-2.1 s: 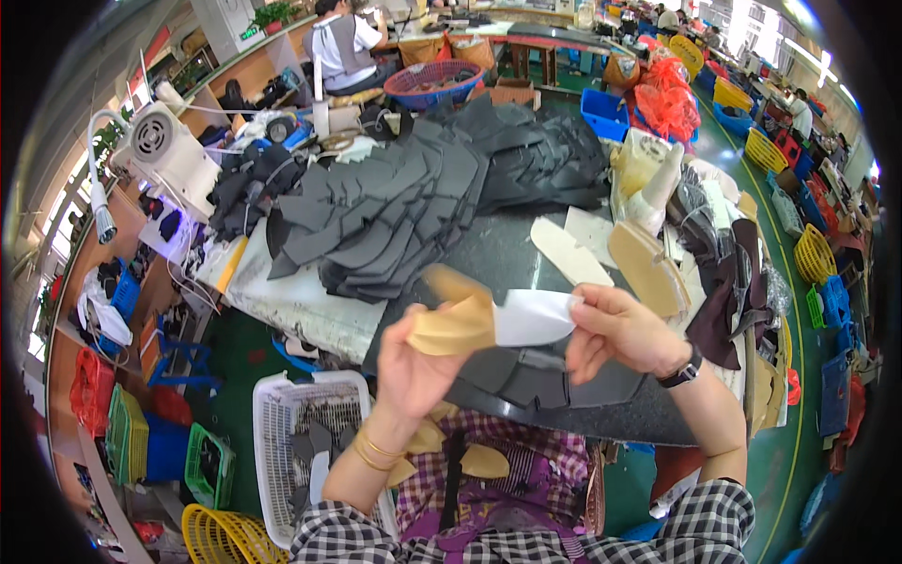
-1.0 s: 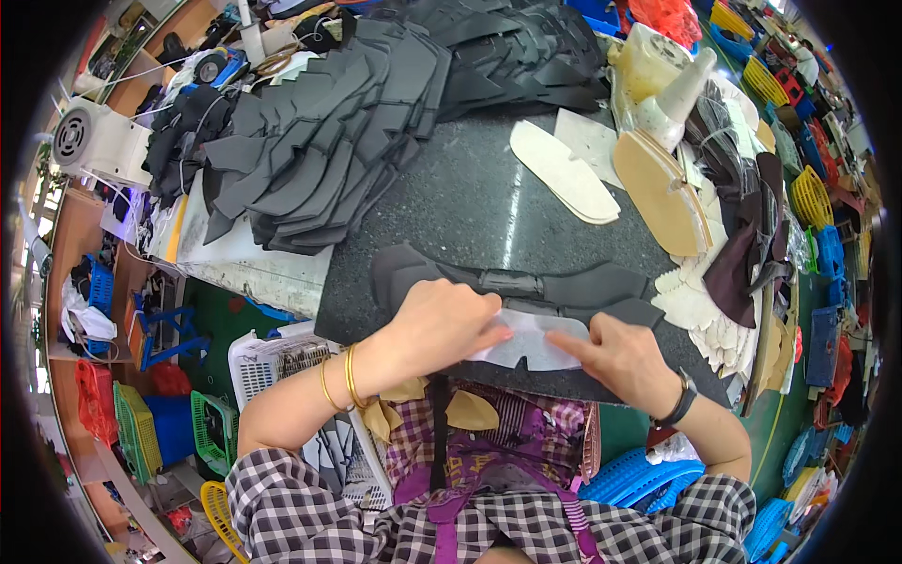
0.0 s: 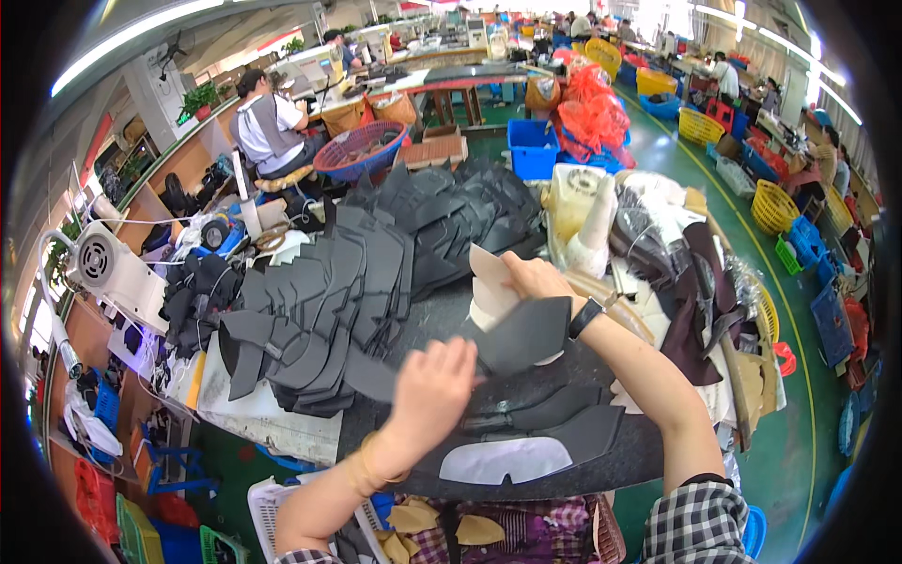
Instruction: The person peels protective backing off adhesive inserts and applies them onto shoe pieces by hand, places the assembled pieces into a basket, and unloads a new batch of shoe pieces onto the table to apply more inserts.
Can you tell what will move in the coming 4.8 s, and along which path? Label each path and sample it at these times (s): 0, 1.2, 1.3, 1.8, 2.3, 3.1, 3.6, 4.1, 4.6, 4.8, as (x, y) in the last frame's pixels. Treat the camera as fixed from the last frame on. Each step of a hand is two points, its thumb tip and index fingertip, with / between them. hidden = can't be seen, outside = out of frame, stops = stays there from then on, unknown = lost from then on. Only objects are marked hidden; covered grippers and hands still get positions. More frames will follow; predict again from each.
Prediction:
white adhesive insert: (496, 274) (469, 425) (415, 389) (414, 364) (460, 395) (469, 395) (468, 391) (476, 392) (476, 395) (469, 352)
dark gray shoe piece: (507, 440) (507, 440) (507, 440) (507, 440) (507, 440) (507, 440) (507, 440) (507, 440) (488, 449) (484, 444)
dark gray shoe piece: (493, 420) (493, 420) (493, 420) (493, 420) (493, 420) (493, 420) (493, 420) (493, 420) (478, 435) (474, 423)
dark gray shoe piece: (472, 360) (438, 407) (438, 407) (438, 407) (438, 407) (438, 407) (438, 407) (438, 407) (456, 385) (434, 378)
tan backing paper: hidden hidden (410, 350) (443, 362) (417, 436) (416, 522) stops
left hand: (471, 382)/(467, 349) (426, 434)/(426, 442) (422, 397)/(417, 414) (400, 376)/(409, 387) (340, 451)/(353, 438) (456, 391)/(437, 393) (490, 426)/(482, 398) (497, 442)/(491, 398) (457, 398)/(456, 364) (456, 370)/(450, 339)
right hand: (515, 283)/(516, 275) (450, 409)/(445, 397) (432, 385)/(428, 368) (443, 350)/(435, 357) (518, 344)/(517, 357) (523, 380)/(527, 371) (529, 381)/(518, 371) (568, 364)/(558, 335) (521, 465)/(510, 422) (524, 456)/(510, 408)

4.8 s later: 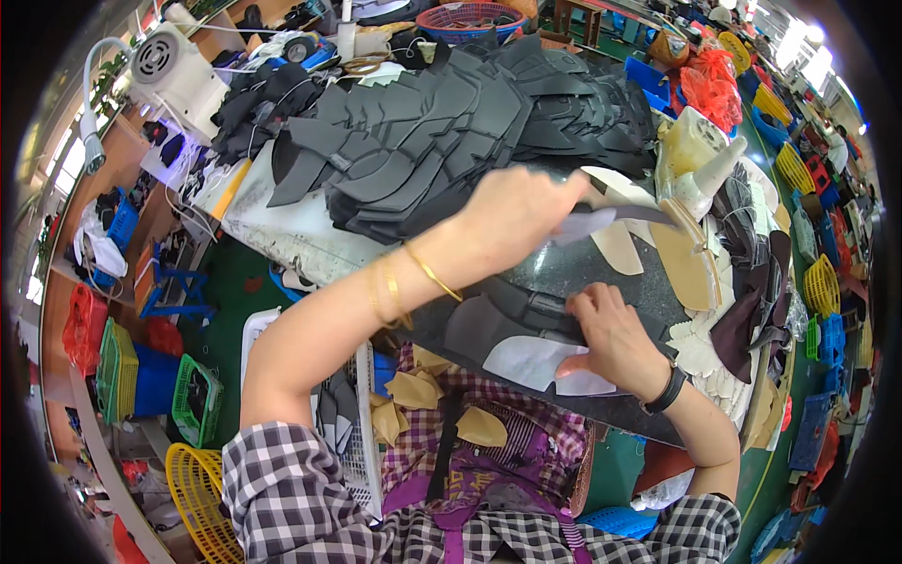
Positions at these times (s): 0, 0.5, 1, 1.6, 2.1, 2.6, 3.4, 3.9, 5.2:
white adhesive insert: (543, 364) (480, 388) hidden hidden hidden hidden hidden hidden hidden
white adhesive insert: (579, 226) (461, 385) hidden hidden hidden hidden hidden hidden hidden
white adhesive insert: hidden hidden (622, 215) (611, 216) (593, 287) (567, 287) (547, 317) (578, 361) (517, 335)
dark gray shoe piece: (538, 334) (491, 364) hidden hidden hidden hidden hidden hidden hidden
dark gray shoe piece: (543, 306) (491, 350) hidden hidden hidden hidden hidden hidden hidden
dark gray shoe piece: (599, 216) (329, 363) hidden hidden hidden hidden hidden hidden hidden
dark gray shoe piece: hidden hidden (410, 200) (528, 312) (608, 338) stops
tan backing paper: hidden hidden hidden hidden hidden (536, 294) (457, 311) (418, 385) (418, 385)
left hand: (558, 239)/(566, 203) (446, 386)/(455, 346) (401, 191)/(404, 187) (534, 344)/(550, 321) (548, 278)/(538, 284) (550, 286)/(538, 300) (397, 302)/(418, 309) (457, 347)/(484, 346) (521, 398)/(539, 333)
right hand: (569, 365)/(579, 307) (541, 350)/(519, 321) (577, 253)/(587, 245) (599, 206)/(612, 187) (581, 267)/(584, 253) (582, 279)/(577, 277) (621, 305)/(611, 323) (637, 366)/(630, 354) (596, 248)/(601, 243)

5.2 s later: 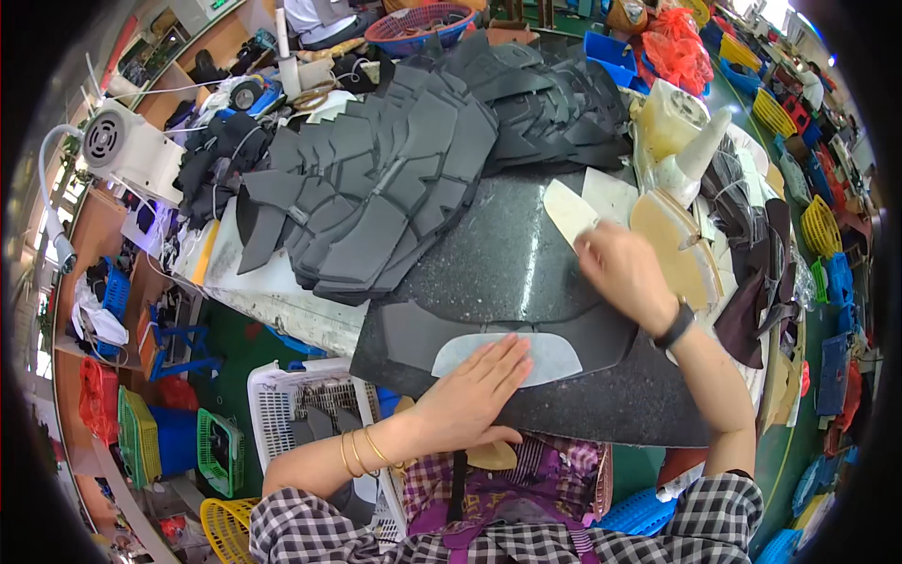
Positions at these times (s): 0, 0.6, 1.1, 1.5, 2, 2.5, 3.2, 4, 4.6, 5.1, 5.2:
white adhesive insert: (575, 220) (569, 216) (551, 261) (554, 301) (525, 263) (550, 340) (522, 333) stops
white adhesive insert: hidden hidden hidden hidden hidden (585, 227) (585, 227) (566, 218) (591, 383) (591, 390) (587, 381)
dark gray shoe piece: hidden (448, 164) (516, 325) stops
dark gray shoe piece: hidden hidden hidden hidden hidden hidden (420, 201) (435, 212) (525, 384) stops
tan backing paper: hidden hidden hidden hidden (506, 273) (418, 419) (418, 419) (418, 419) hidden hidden hidden
left hand: (521, 430)/(530, 364) (413, 206)/(411, 185) (503, 241)/(495, 236) (507, 311)/(498, 321) (483, 278)/(487, 281) (442, 425)/(459, 424) (510, 333)/(471, 334) (422, 219)/(419, 208) (499, 345)/(497, 339) (485, 371)/(488, 370) (479, 369)/(480, 368)
right hand: (580, 264)/(584, 256) (574, 197)/(579, 188) (549, 238)/(540, 216) (533, 254)/(559, 233) (533, 247)/(517, 234) (618, 324)/(608, 321) (580, 334)/(573, 319) (565, 212)/(577, 201) (546, 340)/(547, 327) (529, 339)/(535, 326) (530, 333)/(534, 322)

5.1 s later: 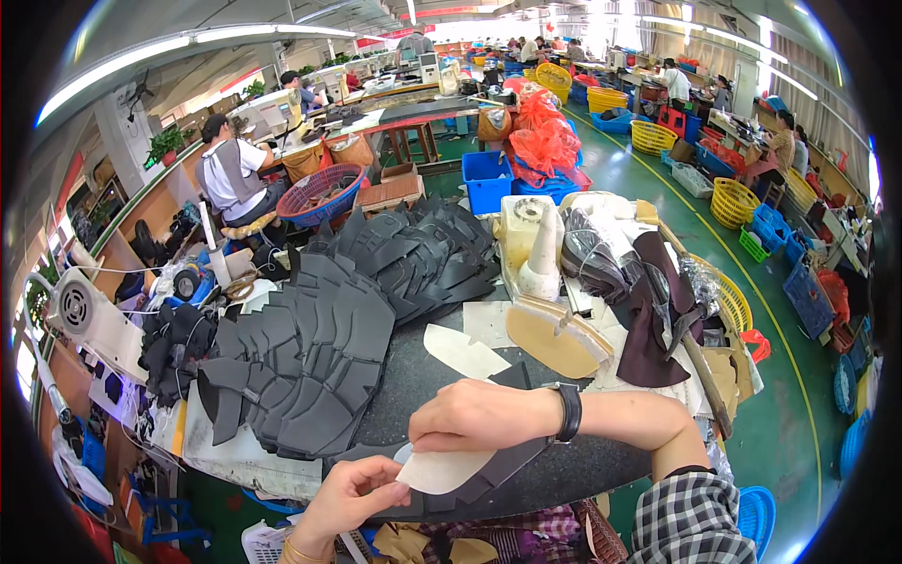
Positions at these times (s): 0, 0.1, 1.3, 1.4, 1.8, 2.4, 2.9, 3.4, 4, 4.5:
white adhesive insert: (444, 468) (439, 464) (432, 452) (425, 471) (426, 508) (400, 500) (451, 505) (418, 495) (429, 482) (429, 480)
dark gray shoe piece: (475, 488) (475, 488) (475, 488) (475, 488) (475, 488) (475, 488) (475, 488) (475, 488) (475, 488) (453, 455)
tan backing paper: hidden hidden outside (472, 552) stops
left hand: (404, 482)/(409, 481) (400, 482)/(404, 481) outside/(452, 549) (434, 512)/(414, 483) (443, 492)/(437, 479) (424, 472)/(421, 463) (473, 556)/(441, 525) (429, 497)/(409, 495) (438, 491)/(401, 480) (457, 482)/(431, 440)
right hand: (423, 450)/(428, 441) (421, 446)/(426, 438) (508, 407)/(501, 413) (505, 421)/(497, 425) (577, 432)/(482, 436) (451, 479)/(449, 468) (487, 470)/(487, 475) (483, 471)/(484, 465) (490, 478)/(519, 467) (465, 348)/(480, 329)

